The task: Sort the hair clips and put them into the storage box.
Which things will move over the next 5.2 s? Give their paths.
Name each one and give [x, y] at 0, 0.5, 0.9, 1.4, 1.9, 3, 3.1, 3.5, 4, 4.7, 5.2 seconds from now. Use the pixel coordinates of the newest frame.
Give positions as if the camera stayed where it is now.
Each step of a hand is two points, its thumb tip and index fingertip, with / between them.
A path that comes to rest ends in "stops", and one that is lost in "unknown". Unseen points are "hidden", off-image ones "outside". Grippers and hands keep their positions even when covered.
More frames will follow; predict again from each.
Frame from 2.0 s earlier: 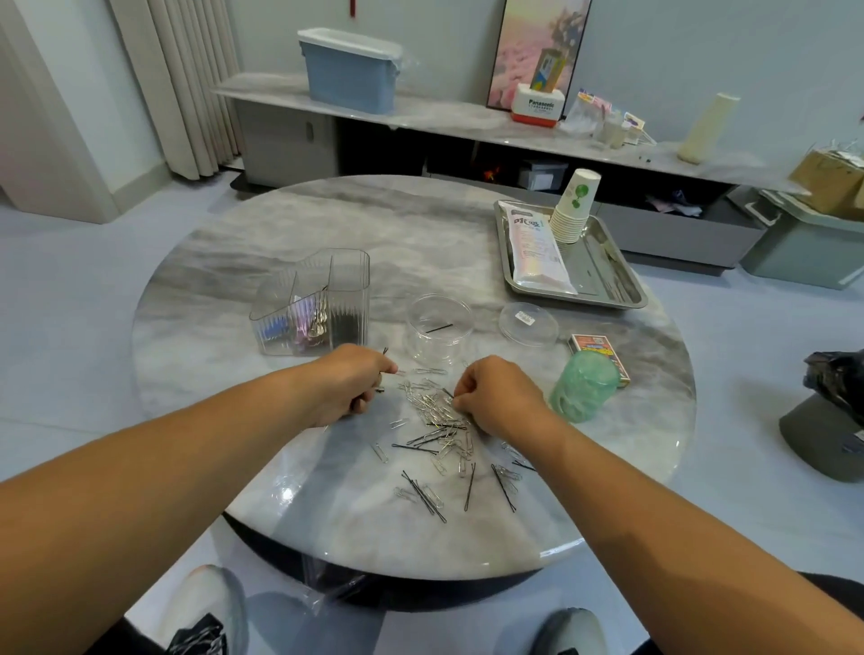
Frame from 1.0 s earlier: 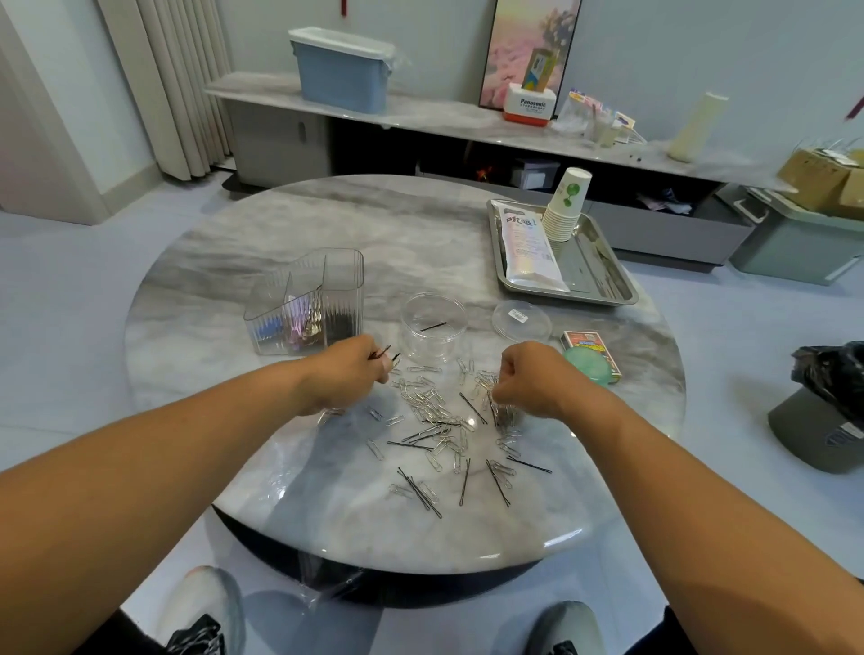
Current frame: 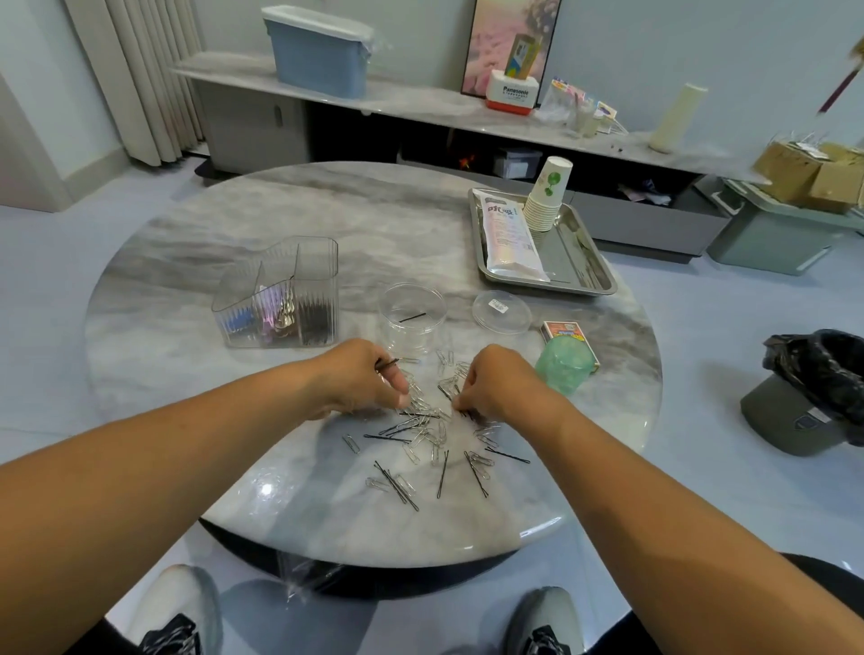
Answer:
bunch of black bobby pins: [386, 366] [396, 402] [400, 368] [414, 362] [417, 368] [288, 229] [302, 247] [315, 319] stops
bunch of black bobby pins: hidden hidden hidden hidden hidden hidden hidden hidden [379, 418] [404, 379] [418, 412]
left hand: [407, 405]/[400, 393] [383, 408]/[378, 414] [397, 377]/[382, 392] [416, 382]/[412, 384] [425, 365]/[427, 389] [266, 168]/[297, 194] [269, 165]/[303, 199] [287, 159]/[343, 210] [377, 405]/[384, 392] [390, 378]/[387, 385] [408, 415]/[420, 408]
right hand: [452, 406]/[471, 399] [465, 406]/[471, 404] [453, 394]/[459, 393] [421, 373]/[414, 354] [418, 377]/[423, 377] [426, 343]/[421, 346] [428, 344]/[423, 348] [441, 351]/[435, 351] [509, 421]/[501, 418] [523, 436]/[521, 436] [515, 444]/[517, 433]

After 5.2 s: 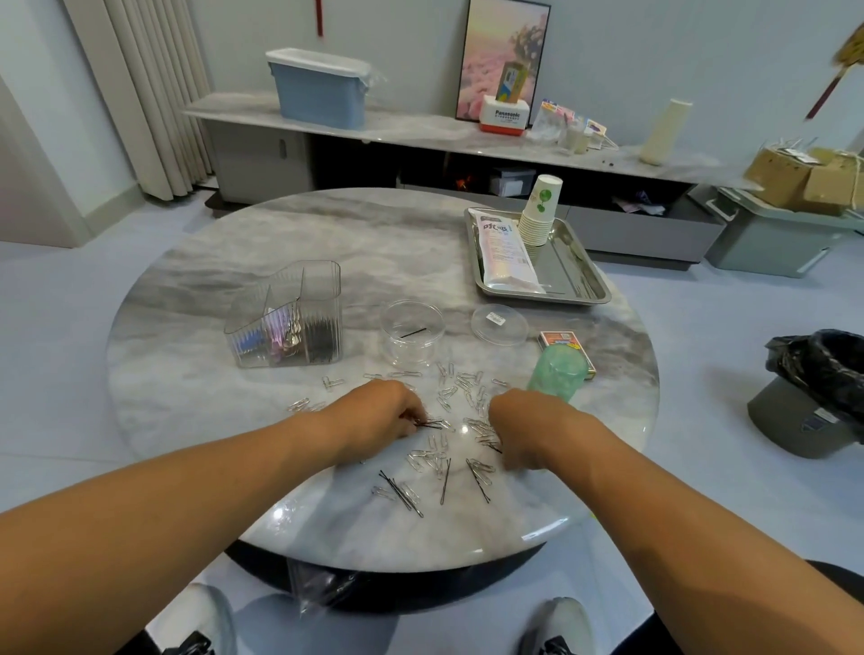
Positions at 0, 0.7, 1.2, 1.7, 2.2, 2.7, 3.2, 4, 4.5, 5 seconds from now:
bunch of black bobby pins: [421, 423] [428, 386] [422, 369] [412, 363] [406, 368] [400, 371] [402, 376] [380, 351] [382, 400] [364, 390]
left hand: [412, 425]/[423, 419] [418, 392]/[413, 402] [410, 387]/[422, 379] [413, 383]/[420, 376] [423, 361]/[428, 362] [404, 372]/[421, 367] [418, 345]/[438, 348] [380, 313]/[405, 338] [397, 359]/[408, 374] [376, 341]/[383, 376]
right hand: [516, 450]/[516, 438] [500, 477]/[502, 475] [520, 421]/[518, 424] [517, 426]/[504, 383] [513, 454]/[512, 442] [477, 435]/[484, 425] [458, 372]/[466, 364] [449, 499]/[439, 485] [418, 380]/[430, 372] [400, 479]/[415, 457]

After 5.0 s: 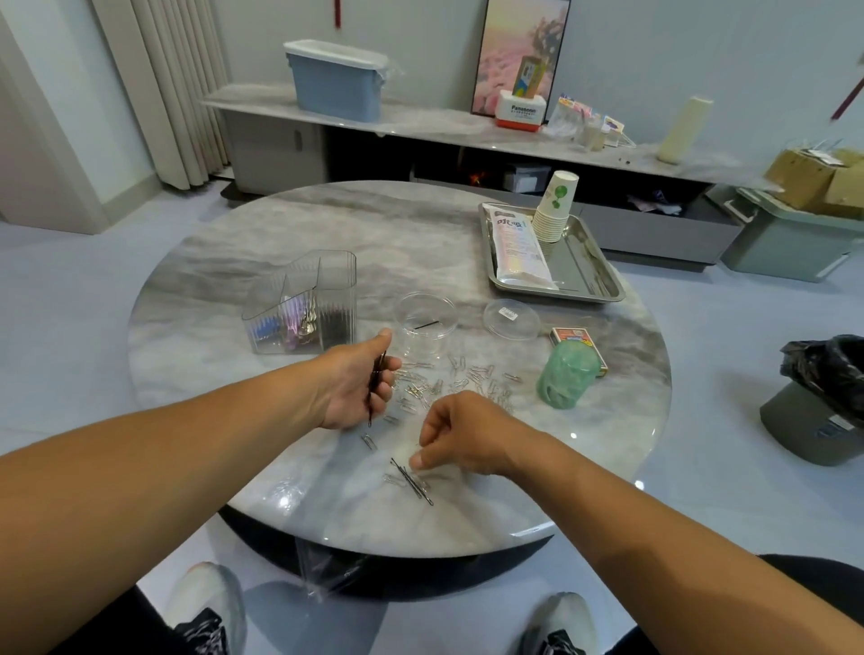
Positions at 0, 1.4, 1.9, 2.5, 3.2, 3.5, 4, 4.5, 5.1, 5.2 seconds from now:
bunch of black bobby pins: [377, 380] [399, 377] [339, 264] [407, 331] [419, 347] [411, 348] [402, 340] [320, 234] [335, 317] [335, 317]
left hand: [390, 331]/[396, 366] [372, 317]/[428, 368] [295, 213]/[360, 239] [412, 350]/[456, 315] [420, 369]/[456, 336] [422, 349]/[448, 328] [414, 318]/[433, 323] [311, 190]/[341, 210] [314, 190]/[355, 225] [309, 192]/[348, 224]
right hand: [410, 467]/[426, 447] [413, 385]/[414, 390] [450, 346]/[443, 356] [405, 314]/[408, 310] [443, 314]/[451, 311] [433, 312]/[441, 311] [443, 305]/[442, 320] [449, 314]/[436, 320] [439, 344]/[432, 322] [434, 345]/[424, 331]

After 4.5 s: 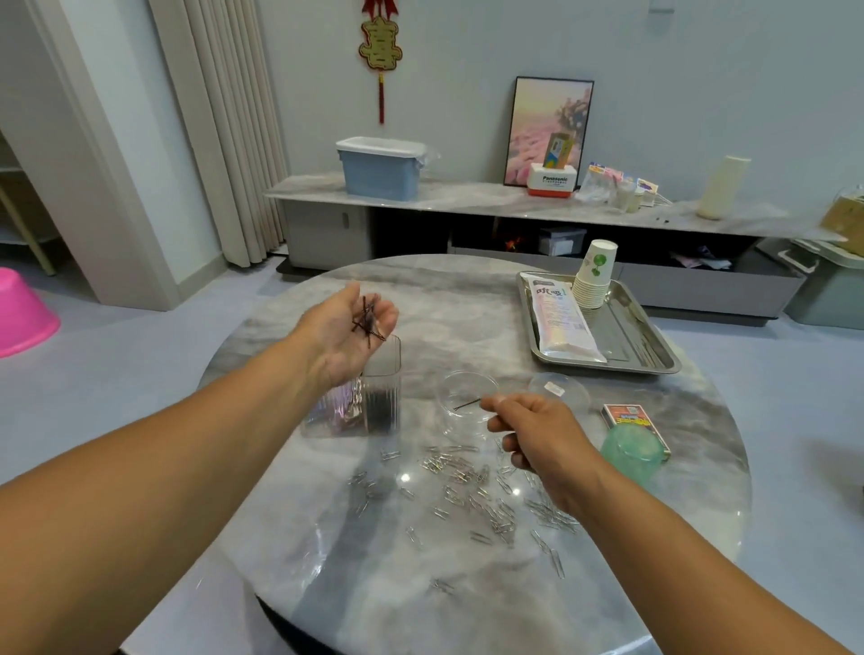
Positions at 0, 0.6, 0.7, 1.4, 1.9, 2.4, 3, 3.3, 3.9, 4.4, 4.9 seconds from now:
clear round plastic container: [467, 402] [467, 402] [457, 394] [458, 369] [504, 386] [360, 270] [321, 289] [324, 290] [478, 363] [456, 383] [467, 381]
bunch of black bobby pins: [367, 321] [380, 400] stops
single black bobby pin: [467, 404] [467, 404] [467, 404] [479, 391] [487, 381] [466, 369] [411, 339] hidden hidden hidden hidden
left hand: [360, 284]/[387, 300] [363, 282]/[400, 310] [358, 284]/[393, 310] [438, 339]/[435, 357] [493, 433]/[488, 357] [367, 258]/[336, 282] [312, 274]/[321, 306] [312, 272]/[320, 302] [445, 343]/[453, 369] [438, 364]/[427, 389] [415, 454]/[416, 424]
right hand: [494, 399]/[481, 405] [484, 425]/[476, 401] [478, 426]/[468, 410] [462, 402]/[465, 404] [538, 373]/[490, 378] [461, 382]/[452, 375] [412, 336]/[402, 345] [422, 334]/[407, 335] [537, 404]/[531, 432] [526, 443]/[539, 438] [540, 458]/[536, 432]

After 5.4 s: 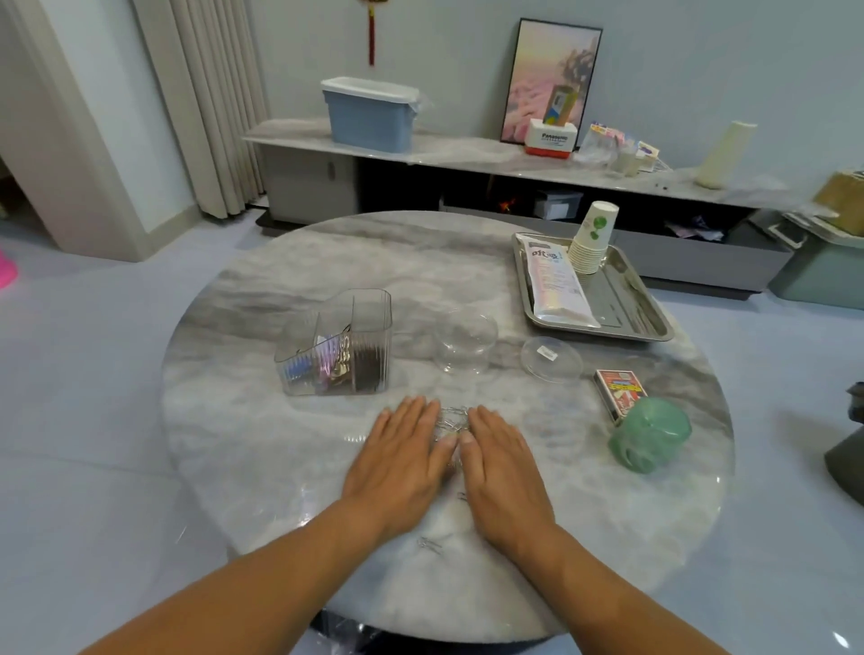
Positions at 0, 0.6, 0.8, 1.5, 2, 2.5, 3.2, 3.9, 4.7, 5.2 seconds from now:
clear round plastic container: [466, 343] [466, 343] [466, 343] [466, 343] [456, 335] [449, 363] [462, 388] [437, 340] [448, 392] [443, 384]
pile of silver paper clips: [452, 429] [471, 466] [464, 470] [442, 481] [445, 442] [501, 439] [485, 409] [440, 366] [449, 408] [442, 398]
left hand: [447, 435]/[436, 394] [451, 418]/[463, 381] [484, 510]/[467, 408] [458, 381]/[448, 359] [453, 365]/[459, 352] [429, 399]/[437, 394] [465, 406]/[460, 408] [433, 348]/[433, 352] [445, 387]/[451, 378] [431, 425]/[390, 363]
right hand: [468, 435]/[469, 404] [486, 422]/[465, 405] [489, 445]/[459, 430] [452, 451]/[427, 426] [427, 439]/[444, 436] [511, 389]/[524, 414] [488, 326]/[474, 371] [473, 417]/[464, 398] [454, 479]/[485, 412] [466, 447]/[486, 448]

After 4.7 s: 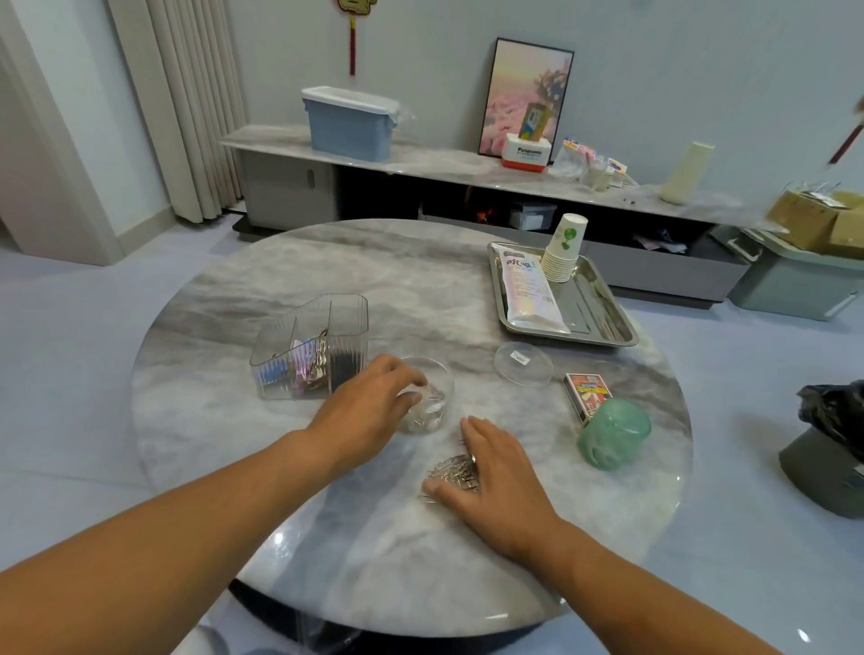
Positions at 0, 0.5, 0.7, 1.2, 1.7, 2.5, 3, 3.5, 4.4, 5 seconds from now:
left hand: [419, 390]/[426, 380] [406, 427]/[367, 366] [427, 437]/[379, 357] [448, 411]/[379, 339] [446, 407]/[392, 341] [358, 389]/[381, 399] [364, 393]/[389, 408] [370, 394]/[391, 411] [381, 420]/[386, 413] [405, 437]/[386, 391]
right hand: [427, 479]/[459, 414] [441, 449]/[459, 449] [440, 452]/[461, 455] [422, 311]/[436, 341] [427, 348]/[414, 347] [460, 487]/[467, 445] [459, 477]/[451, 468] [466, 484]/[464, 473] [483, 513]/[473, 498] [427, 341]/[429, 349]

